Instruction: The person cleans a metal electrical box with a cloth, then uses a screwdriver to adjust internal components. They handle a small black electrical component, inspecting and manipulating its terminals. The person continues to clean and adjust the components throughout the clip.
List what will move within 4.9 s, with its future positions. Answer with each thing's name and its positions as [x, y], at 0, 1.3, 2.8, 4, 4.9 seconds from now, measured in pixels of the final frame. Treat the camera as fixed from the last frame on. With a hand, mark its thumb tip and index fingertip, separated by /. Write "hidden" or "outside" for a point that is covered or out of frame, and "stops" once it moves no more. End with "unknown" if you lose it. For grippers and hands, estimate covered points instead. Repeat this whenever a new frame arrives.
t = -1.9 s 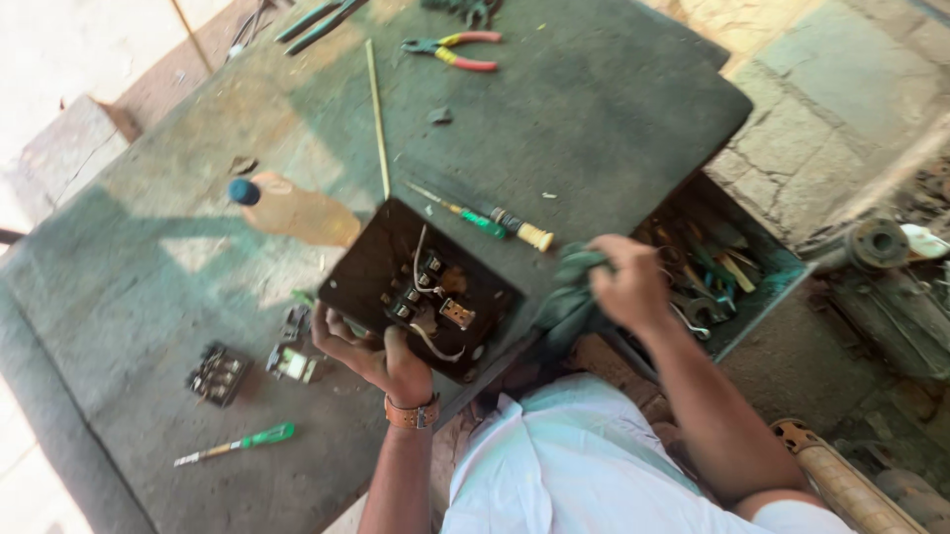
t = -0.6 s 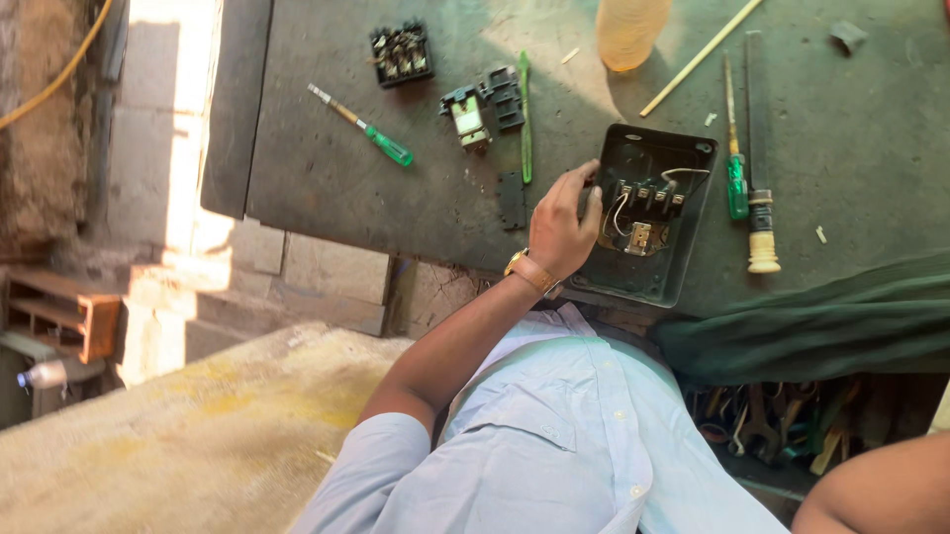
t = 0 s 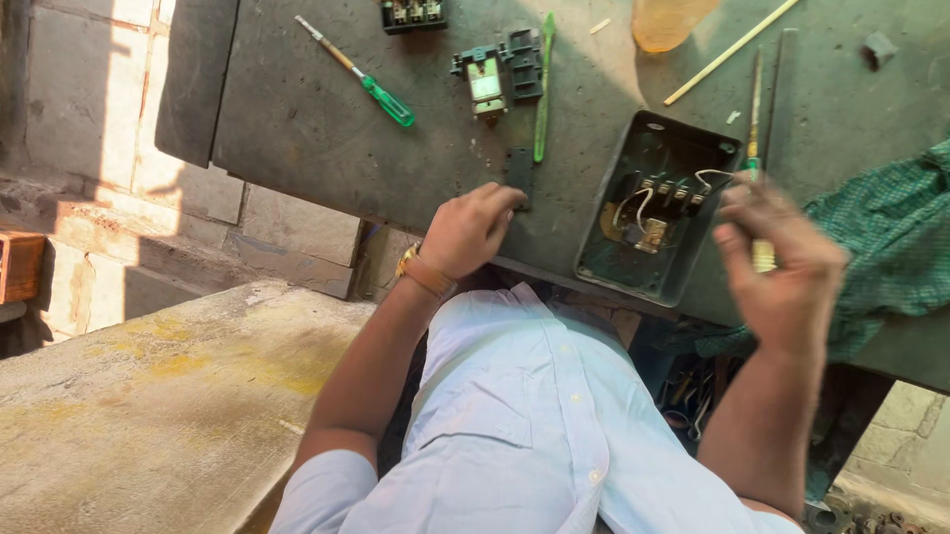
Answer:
black contactor block with terminals: [413, 13] [430, 75] [472, 168] [471, 153] [445, 149]
left hand: [515, 220]/[525, 195] [396, 81]/[402, 76] [447, 158]/[469, 120] [456, 141]/[480, 103] [422, 109]/[456, 93]
right hand: [726, 231]/[737, 210] [400, 116]/[474, 14] [485, 189]/[490, 185] [473, 167]/[473, 167] [458, 173]/[469, 171]

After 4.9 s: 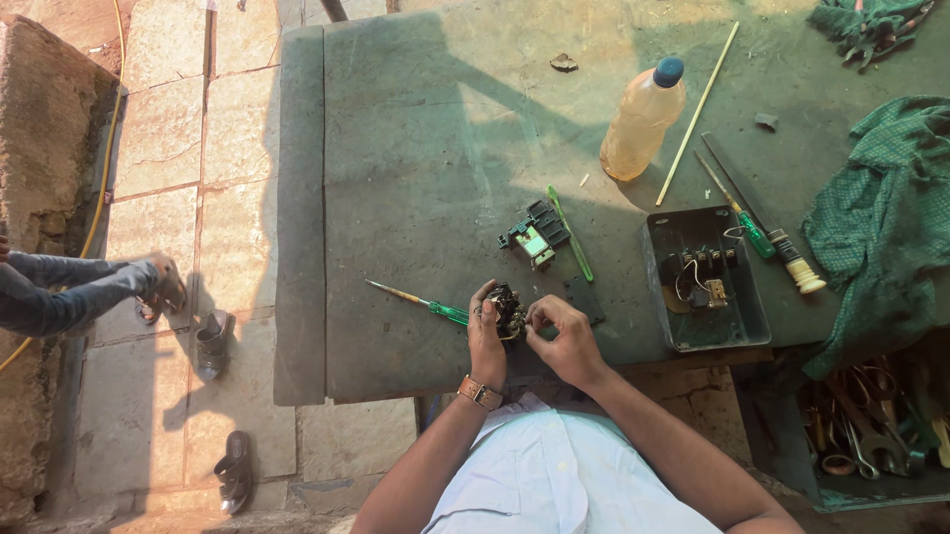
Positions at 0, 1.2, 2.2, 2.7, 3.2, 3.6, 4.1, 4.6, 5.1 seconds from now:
black contactor block with terminals: [506, 311] [500, 325] [505, 330] [497, 327] [487, 328] [497, 313] [512, 309] [519, 305] [509, 305]
left hand: [484, 290]/[494, 270] [477, 310]/[494, 288] [481, 308]/[500, 293] [487, 308]/[494, 290] [440, 305]/[487, 288] [470, 303]/[494, 286] [487, 292]/[507, 278] [490, 284]/[512, 272] [483, 283]/[503, 272]
right hand: [525, 325]/[535, 319] [511, 308]/[521, 303] [512, 313]/[518, 305] [508, 309]/[517, 295] [525, 303]/[529, 297] [491, 338]/[492, 326] [507, 330]/[514, 319] stops

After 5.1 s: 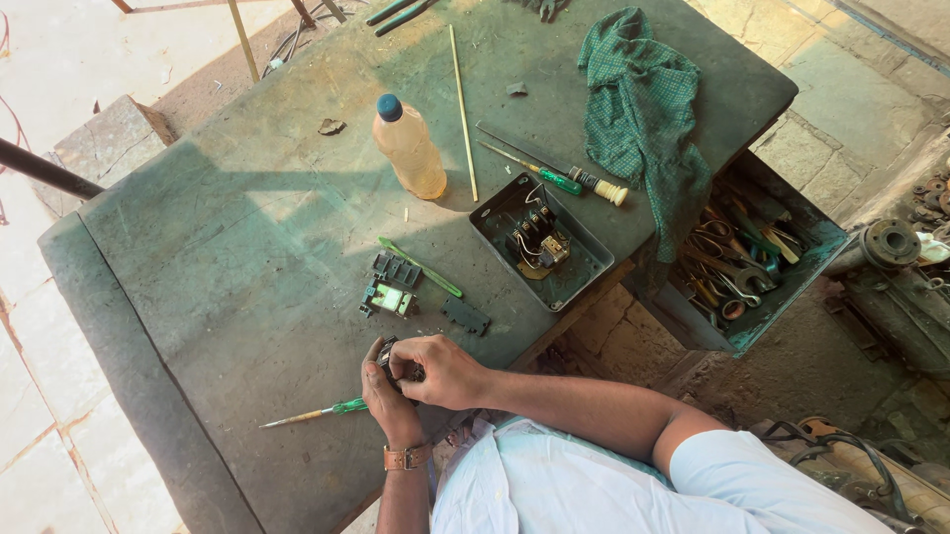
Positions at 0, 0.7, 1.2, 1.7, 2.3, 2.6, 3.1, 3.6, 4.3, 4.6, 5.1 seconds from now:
black contactor block with terminals: [399, 362] [395, 369] [393, 377] [397, 376] [397, 377] [360, 381] [338, 361] [348, 359] [392, 390] [405, 393] [393, 391]
dark grey ribbed plastic cover: [396, 270] [396, 270] [396, 270] [396, 270] [396, 270] [396, 270] [396, 270] [396, 270] [396, 270] [396, 263] [396, 250]
left hand: [363, 360]/[382, 334] [360, 365]/[376, 339] [356, 372]/[373, 345] [361, 372]/[377, 344] [353, 375]/[377, 345] [301, 402]/[340, 346] [274, 398]/[300, 324] [283, 380]/[323, 318] [335, 404]/[372, 356] [353, 402]/[387, 355] [341, 400]/[377, 357]
right hand: [402, 385]/[404, 375] [401, 384]/[403, 380] [428, 344]/[423, 340] [433, 340]/[428, 338] [430, 342]/[426, 337] [415, 382]/[430, 374] [391, 475]/[354, 447] [410, 466]/[363, 416] [457, 315]/[450, 307] [400, 292]/[345, 270] [402, 282]/[350, 235]

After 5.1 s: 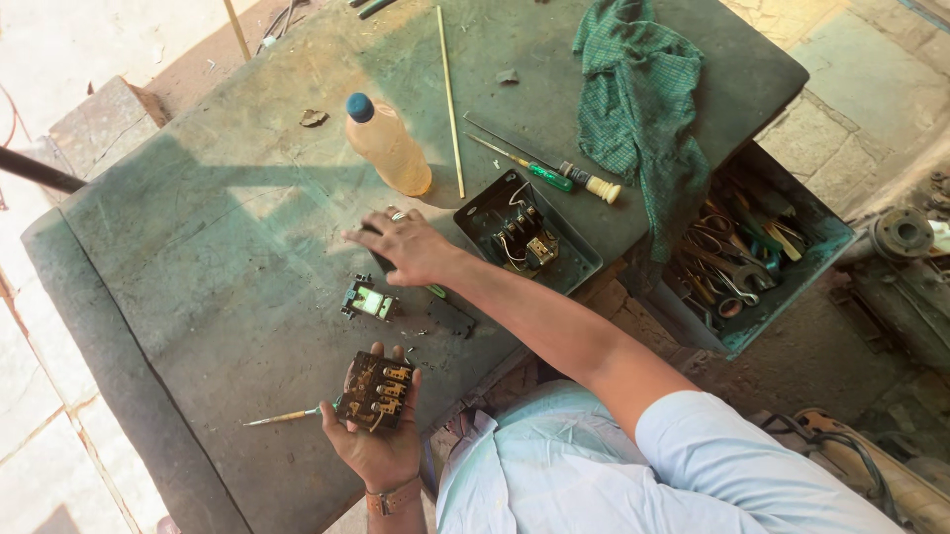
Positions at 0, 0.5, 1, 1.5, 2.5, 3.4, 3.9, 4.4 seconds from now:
green checked cloth: [643, 104] [643, 104] [643, 104] [643, 104] [643, 104] [642, 179] hidden hidden
black contactor block with terminals: [376, 393] [390, 345] [413, 333] [421, 347] [438, 324] [446, 338] [425, 319] [446, 303]
dark grey ribbed plastic cover: [380, 246] [449, 313] [437, 339] [440, 348] [458, 340] [467, 350] [459, 325] [470, 315]
left hand: [322, 403]/[360, 357] [345, 354]/[370, 311] [380, 343]/[391, 305] [391, 357]/[402, 315] [436, 343]/[441, 325] [469, 369]/[437, 339] [458, 349]/[424, 323] [461, 337]/[429, 304]
right hand: [386, 280]/[331, 232] [465, 349]/[447, 276] [455, 377]/[442, 303] [444, 388]/[443, 305] [479, 351]/[466, 298] [646, 150]/[677, 118] unknown

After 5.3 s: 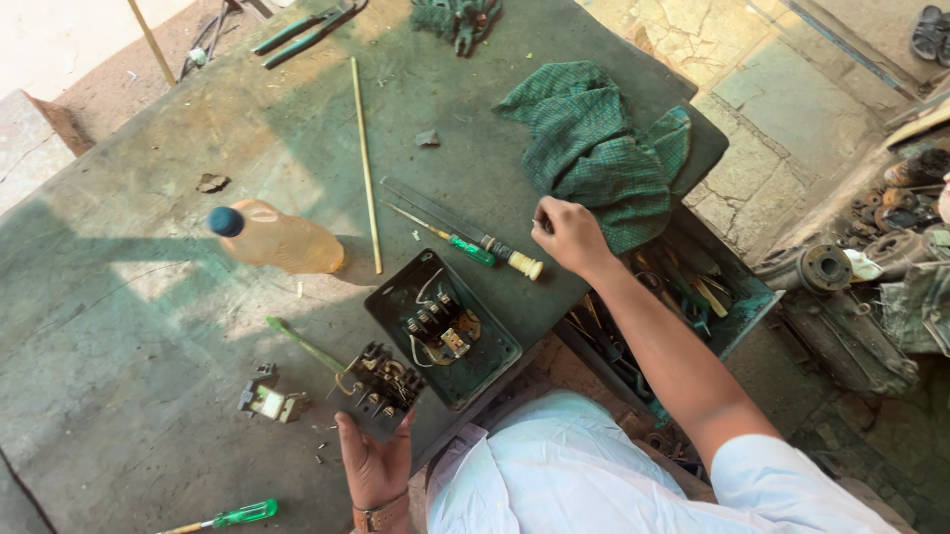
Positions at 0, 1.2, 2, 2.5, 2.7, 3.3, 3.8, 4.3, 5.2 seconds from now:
black contactor block with terminals: [382, 383] [340, 456] [375, 415] [391, 424] [393, 428] [409, 440] [417, 450] [425, 461] [390, 464]
dark grey ribbed plastic cover: [367, 411] [309, 480] [347, 438] [362, 448] [366, 452] [386, 455] [384, 470] [388, 474] [358, 489]
small wooden splinter: [536, 223] [364, 452] [380, 432] [379, 420] [378, 427] [399, 434] [417, 441] [421, 456] [376, 462]
left hand: [340, 417]/[353, 383] [294, 478]/[318, 439] [334, 445]/[346, 396] [356, 454]/[358, 402] [365, 455]/[361, 404] [398, 461]/[382, 414] [379, 472]/[388, 420] [370, 468]/[400, 427] [348, 488]/[363, 439]
right hand: [532, 223]/[537, 221] [380, 445]/[380, 434] [412, 411]/[402, 409] [410, 401]/[399, 399] [418, 412]/[399, 412] [433, 426]/[419, 424] [445, 436]/[441, 420] [446, 446]/[440, 410] [401, 443]/[397, 410]

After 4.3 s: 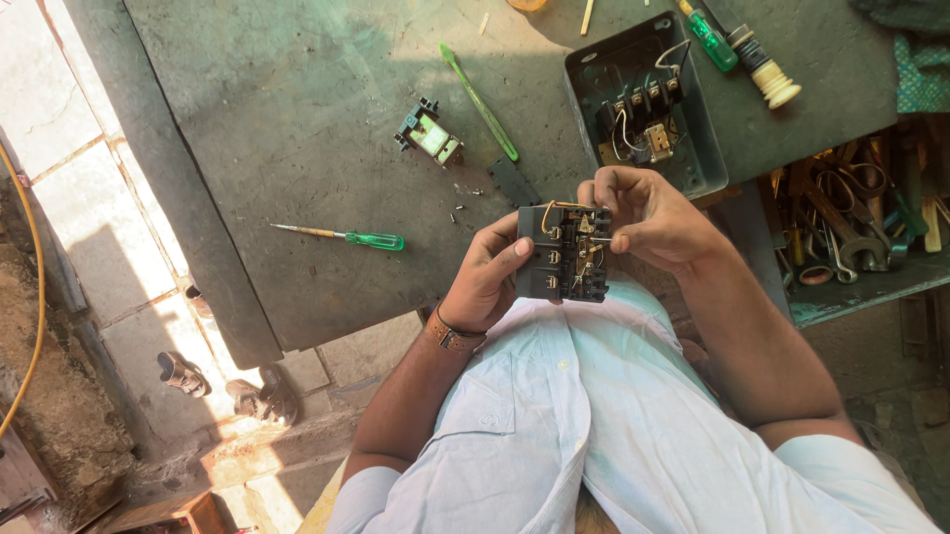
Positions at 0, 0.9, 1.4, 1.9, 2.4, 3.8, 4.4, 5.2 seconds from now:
black contactor block with terminals: [580, 254] [541, 243] [470, 217] [402, 222] [408, 225] [514, 167] [643, 173] [698, 157]
dark grey ribbed plastic cover: [534, 252] [497, 255] [448, 246] [400, 255] [404, 258] [480, 180] [595, 184] [656, 176]
small wooden splinter: [600, 240] [554, 228] hidden hidden hidden hidden hidden hidden
small wooden splinter: [482, 22] hidden hidden hidden hidden hidden [689, 190] [739, 168]
left hand: [526, 237]/[556, 214] [494, 247]/[512, 212] [444, 247]/[441, 206] [394, 256]/[379, 218] [395, 264]/[381, 218] [480, 196]/[483, 146] [594, 199]/[602, 133] [663, 183]/[663, 127]
right hand: [616, 245]/[616, 209] [566, 224]/[569, 191] [561, 170]/[570, 152] [508, 93]/[505, 83] unknown

